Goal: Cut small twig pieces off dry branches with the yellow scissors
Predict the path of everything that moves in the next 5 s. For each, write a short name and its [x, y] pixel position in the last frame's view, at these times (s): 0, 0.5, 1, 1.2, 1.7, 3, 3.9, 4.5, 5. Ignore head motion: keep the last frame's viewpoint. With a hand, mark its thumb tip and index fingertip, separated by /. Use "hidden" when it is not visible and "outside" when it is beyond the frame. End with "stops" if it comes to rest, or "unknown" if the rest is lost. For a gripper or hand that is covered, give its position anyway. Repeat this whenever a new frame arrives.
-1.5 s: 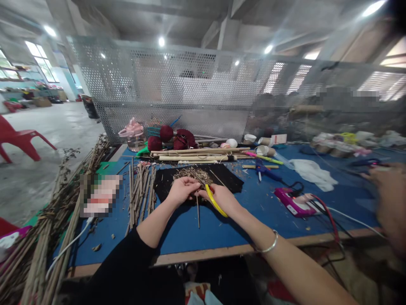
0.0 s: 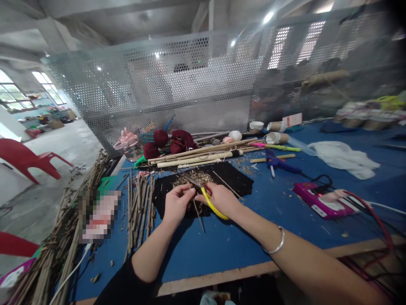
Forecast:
dry brown twig: [197, 212] [197, 210] [197, 211] [197, 210] [198, 208] [194, 206] [195, 205] stops
left hand: [195, 189]/[193, 186] [195, 189]/[193, 192] [194, 189]/[192, 188] [191, 187]/[192, 185] [192, 188]/[196, 190] [191, 188]/[196, 191] [192, 188]/[196, 190] [191, 187]/[195, 195] [194, 191]/[197, 193]

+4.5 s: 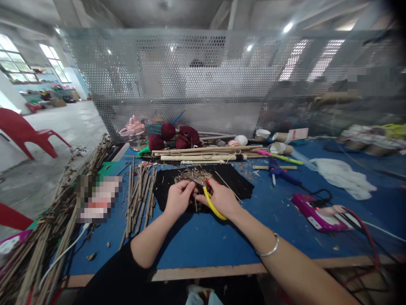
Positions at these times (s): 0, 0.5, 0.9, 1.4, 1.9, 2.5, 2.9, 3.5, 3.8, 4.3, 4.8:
yellow and red handled scissors: [207, 195] [207, 194] [207, 194] [206, 187] [201, 199] stops
dry brown twig: [195, 199] [197, 198] [195, 197] [187, 190] [192, 199] [191, 196] [188, 194] [189, 198] [193, 195] [190, 196] [190, 197]
left hand: [196, 182]/[198, 190] [199, 186]/[200, 189] [196, 184]/[198, 185] [185, 178]/[187, 175] [196, 192]/[197, 185] [195, 190]/[194, 184] [191, 188]/[191, 181] [193, 192]/[196, 188] [196, 193]/[196, 184] [194, 191]/[195, 184] [193, 191]/[192, 187]
right hand: [198, 197]/[206, 188] [197, 197]/[206, 187] [197, 194]/[207, 192] [198, 188]/[204, 184] [193, 201]/[203, 189] stops

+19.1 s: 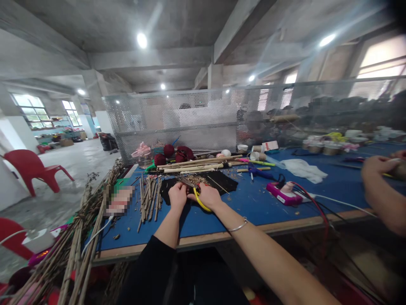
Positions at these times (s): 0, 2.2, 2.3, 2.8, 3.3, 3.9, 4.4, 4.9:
yellow and red handled scissors: [197, 194] [201, 195] [201, 195] [201, 195] [201, 195] [201, 195] [207, 190] [218, 183]
thin pale twig: [218, 185] hidden hidden [215, 184] [187, 181] [173, 183] [175, 182] hidden
left hand: [186, 185]/[189, 188] [180, 184]/[178, 181] [181, 183]/[179, 181] [183, 182]/[184, 182] [192, 182]/[195, 181] [174, 180]/[177, 183] [176, 181]/[179, 182] [208, 207]/[202, 201]
right hand: [189, 195]/[200, 189] [200, 184]/[202, 184] [215, 176]/[216, 176] [218, 186]/[222, 189] [197, 185]/[198, 187] [205, 201]/[206, 189] [203, 194]/[202, 182] [221, 186]/[219, 176]

